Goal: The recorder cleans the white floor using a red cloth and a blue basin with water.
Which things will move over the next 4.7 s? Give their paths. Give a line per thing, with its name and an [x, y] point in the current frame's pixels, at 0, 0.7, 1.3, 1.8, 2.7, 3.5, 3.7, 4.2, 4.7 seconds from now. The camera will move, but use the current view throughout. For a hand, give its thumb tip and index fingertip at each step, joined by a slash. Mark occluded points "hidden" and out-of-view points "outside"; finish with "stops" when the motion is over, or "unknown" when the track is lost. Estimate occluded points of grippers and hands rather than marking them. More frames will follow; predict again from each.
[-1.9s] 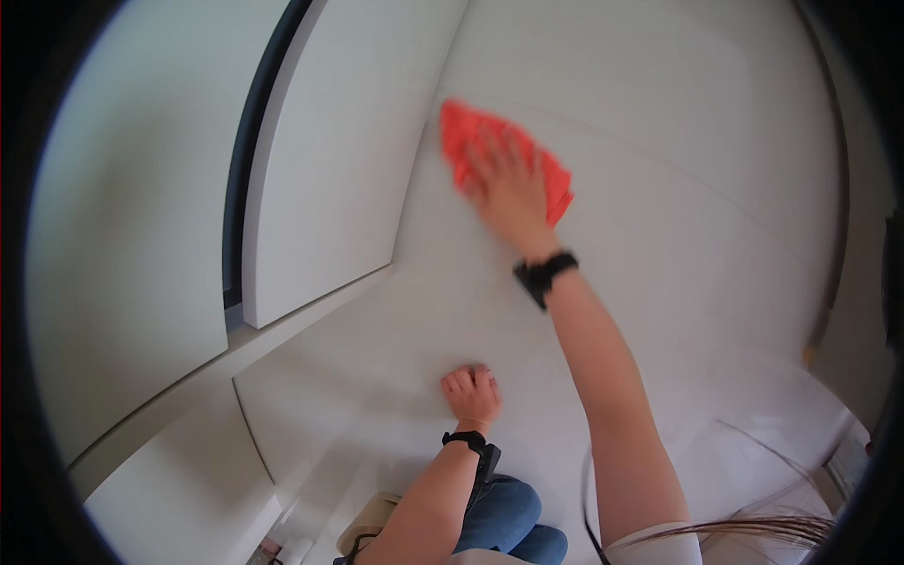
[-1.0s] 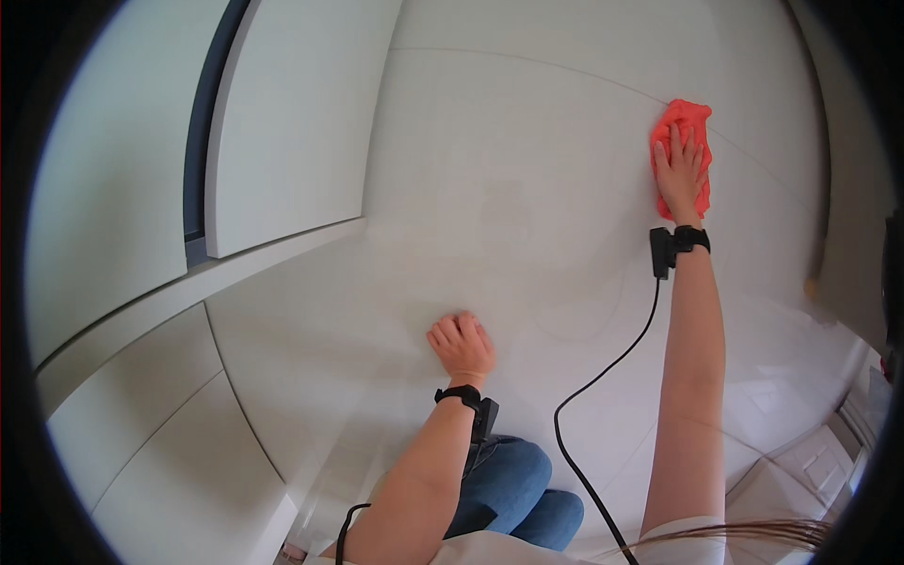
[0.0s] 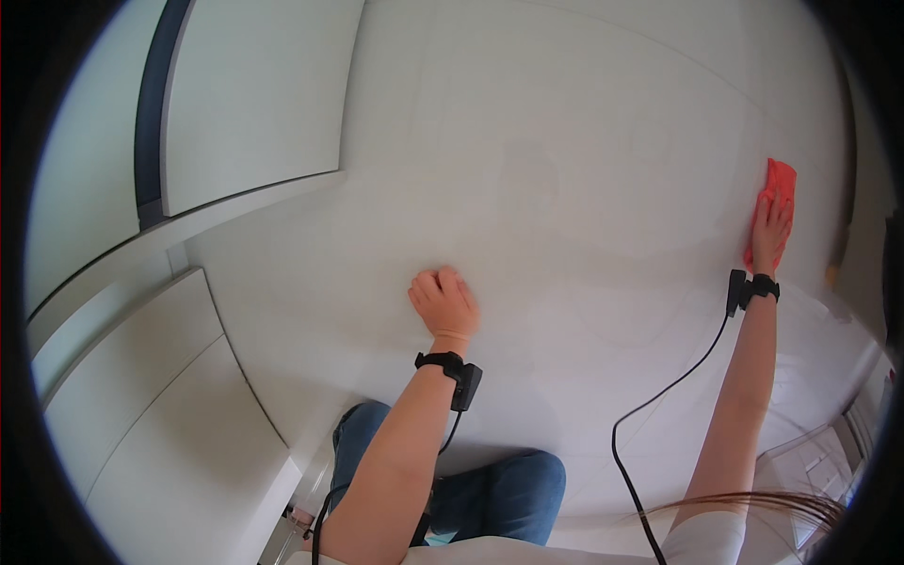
red cloth: [773, 212] [539, 323] [374, 282] [621, 300] [225, 195] [331, 281] [380, 316] [482, 235] [599, 297]
left hand: [457, 274]/[454, 269] [451, 257]/[449, 256] [284, 322]/[282, 320] [290, 325]/[289, 324] [315, 330]/[307, 326] [308, 328]/[304, 326] [305, 329]/[302, 327] [296, 322]/[295, 321] [289, 313]/[287, 311]
right hand: [760, 193]/[779, 182] [511, 346]/[518, 320] [355, 298]/[340, 274] [589, 281]/[620, 263] [225, 227]/[215, 212] [340, 304]/[320, 290] [390, 333]/[368, 320] [465, 259]/[458, 231] [583, 306]/[598, 283]

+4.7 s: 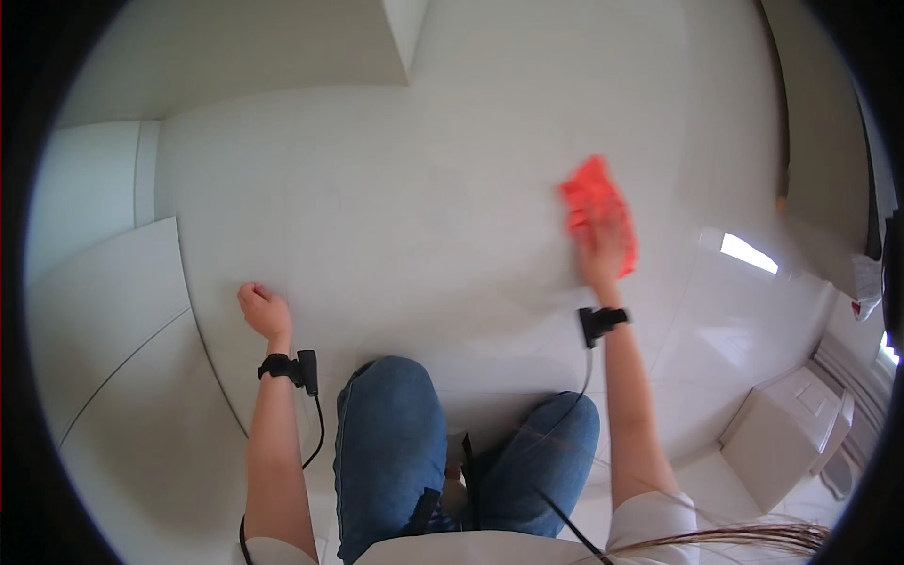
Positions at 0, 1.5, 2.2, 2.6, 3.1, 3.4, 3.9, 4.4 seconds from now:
red cloth: [599, 216] [685, 276] [673, 117] [481, 92] [634, 288] [670, 290] [610, 350] [649, 295]
left hand: [261, 280]/[258, 278] [446, 247]/[440, 242] [443, 255]/[437, 250] [446, 249]/[440, 243] [447, 244]/[448, 235] [449, 236]/[448, 231] [440, 228]/[436, 224] [258, 291]/[255, 286]
right hand: [585, 227]/[597, 203] [677, 260]/[694, 254] [657, 94]/[677, 85] [482, 115]/[451, 91] [632, 306]/[635, 286] [658, 283]/[674, 266] [600, 359]/[617, 345] [644, 284]/[663, 272]

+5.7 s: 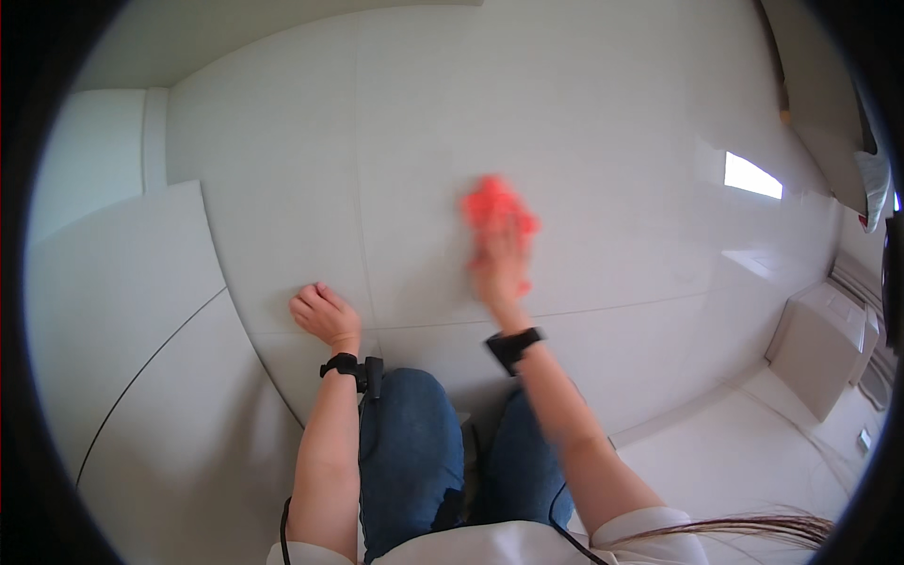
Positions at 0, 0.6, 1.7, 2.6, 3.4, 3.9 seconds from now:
red cloth: [499, 226] [562, 139] [438, 341] [540, 291] [533, 299] [659, 317]
left hand: [328, 276]/[323, 281] [337, 276]/[333, 280] [261, 294]/[269, 295] [314, 270]/[320, 270] [415, 320]/[389, 311] [447, 326]/[398, 304]
right hand: [495, 252]/[497, 211] [554, 125]/[575, 91] [439, 337]/[418, 341] [562, 303]/[542, 291] [536, 312]/[522, 294] [650, 304]/[674, 305]

